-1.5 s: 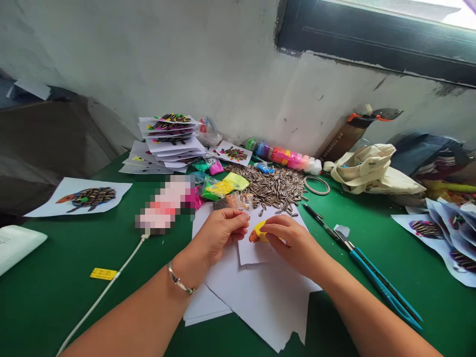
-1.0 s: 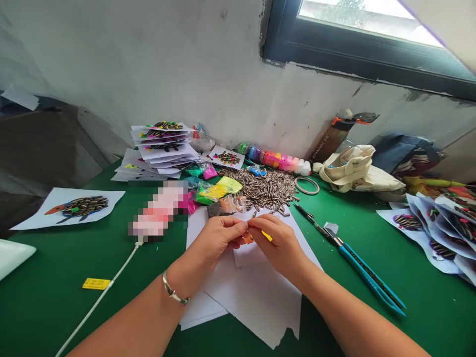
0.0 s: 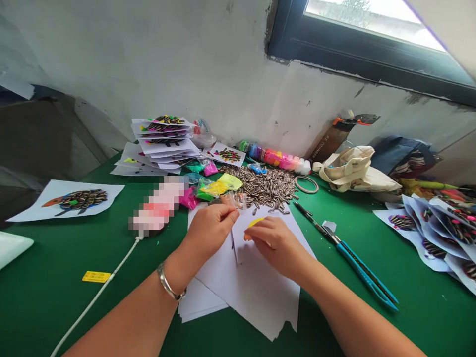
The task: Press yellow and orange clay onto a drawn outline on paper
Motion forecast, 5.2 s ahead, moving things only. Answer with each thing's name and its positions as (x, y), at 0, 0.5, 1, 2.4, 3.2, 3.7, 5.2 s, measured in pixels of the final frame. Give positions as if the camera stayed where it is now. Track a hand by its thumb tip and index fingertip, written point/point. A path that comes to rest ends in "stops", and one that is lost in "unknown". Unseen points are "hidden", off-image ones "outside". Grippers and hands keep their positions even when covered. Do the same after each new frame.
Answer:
small white paper with yellow and orange clay figure: (257, 243) (267, 238) (268, 239) stops
left hand: (239, 213)/(238, 225) (246, 230)/(251, 228) (253, 243)/(255, 240) stops
right hand: (255, 234)/(246, 240) (274, 221)/(264, 221) (258, 236)/(252, 238) (269, 232)/(268, 241) (269, 227)/(269, 235) (260, 237)/(256, 238) (261, 236)/(255, 239)

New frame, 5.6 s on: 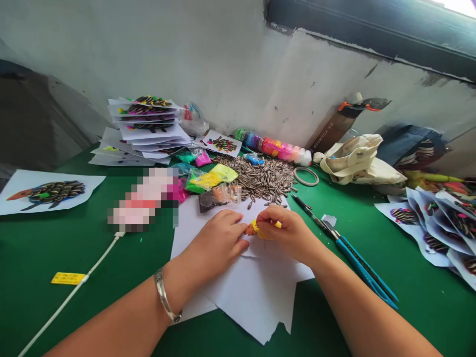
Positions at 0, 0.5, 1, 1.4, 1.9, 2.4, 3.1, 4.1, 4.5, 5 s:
left hand: (247, 240)/(251, 235) (248, 228)/(252, 236) (237, 213)/(224, 232) (237, 221)/(224, 237) (238, 223)/(227, 239) (239, 223)/(228, 239) (238, 223)/(227, 238) (245, 232)/(242, 238) stops
right hand: (260, 223)/(260, 229) (256, 230)/(243, 231) (264, 224)/(260, 231) (255, 229)/(263, 235) (257, 225)/(263, 235) (256, 226)/(263, 235) (259, 225)/(263, 234) (269, 234)/(252, 237) (266, 234)/(245, 232) (264, 234)/(243, 231)

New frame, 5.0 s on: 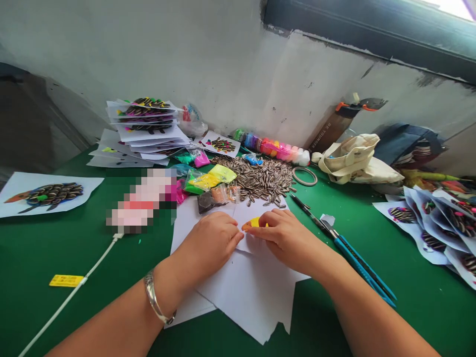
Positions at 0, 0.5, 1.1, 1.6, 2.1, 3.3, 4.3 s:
left hand: (242, 233)/(242, 237) (242, 233)/(241, 237) (242, 233)/(242, 237) (242, 233)/(242, 237) (242, 232)/(241, 237) (241, 229)/(238, 239) (219, 216)/(211, 234)
right hand: (262, 234)/(242, 232) (257, 232)/(244, 231) (257, 232)/(243, 231) (255, 232)/(243, 230) (254, 233)/(243, 231) (260, 227)/(245, 229) (226, 244)/(226, 248)

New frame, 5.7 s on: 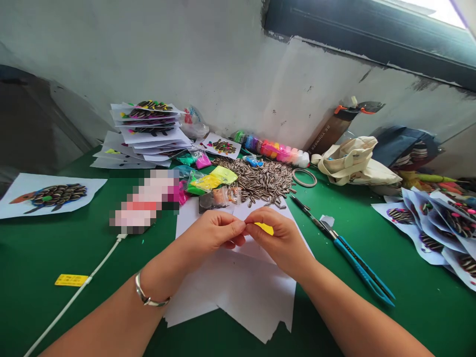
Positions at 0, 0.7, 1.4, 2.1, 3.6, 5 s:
left hand: (255, 224)/(249, 238) (254, 226)/(248, 238) (255, 227)/(248, 239) (253, 227)/(247, 236) (245, 225)/(240, 234) (243, 224)/(237, 237)
right hand: (248, 225)/(245, 230) (251, 224)/(248, 231) (251, 222)/(250, 235) (251, 223)/(246, 231) (251, 227)/(242, 233) (253, 237)/(244, 230)

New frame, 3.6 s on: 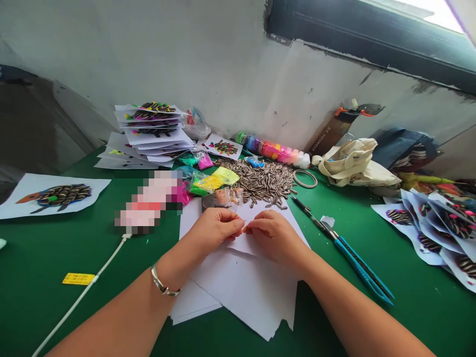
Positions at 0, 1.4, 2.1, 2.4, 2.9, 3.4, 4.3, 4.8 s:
small white paper with yellow and orange clay figure: (261, 237) (261, 237) (261, 230) (270, 229) (281, 225) stops
left hand: (248, 226)/(243, 234) (246, 224)/(240, 236) (249, 223)/(241, 234) (253, 223)/(245, 234) (258, 239)/(253, 254) (256, 235)/(254, 253) (233, 197)/(218, 205) (225, 199)/(221, 194)
right hand: (253, 227)/(244, 233) (255, 237)/(246, 230) (269, 224)/(261, 220) (273, 223)/(263, 219) (251, 242)/(241, 239) (249, 236)/(246, 246) (270, 224)/(260, 232) (270, 217)/(264, 221)

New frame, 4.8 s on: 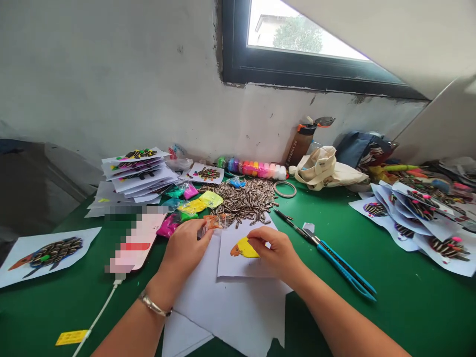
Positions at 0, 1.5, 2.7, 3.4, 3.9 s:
clear bag of black clay: (201, 232) hidden (198, 234) (200, 230) (220, 244)
left hand: (210, 227)/(208, 222) (211, 229)/(215, 230) (199, 217)/(199, 215) (200, 214)/(199, 212) (221, 223)/(221, 216)
right hand: (251, 238)/(246, 243) (215, 232)/(209, 237) (231, 217)/(219, 214) (260, 236)/(253, 236) (226, 228)/(227, 231)

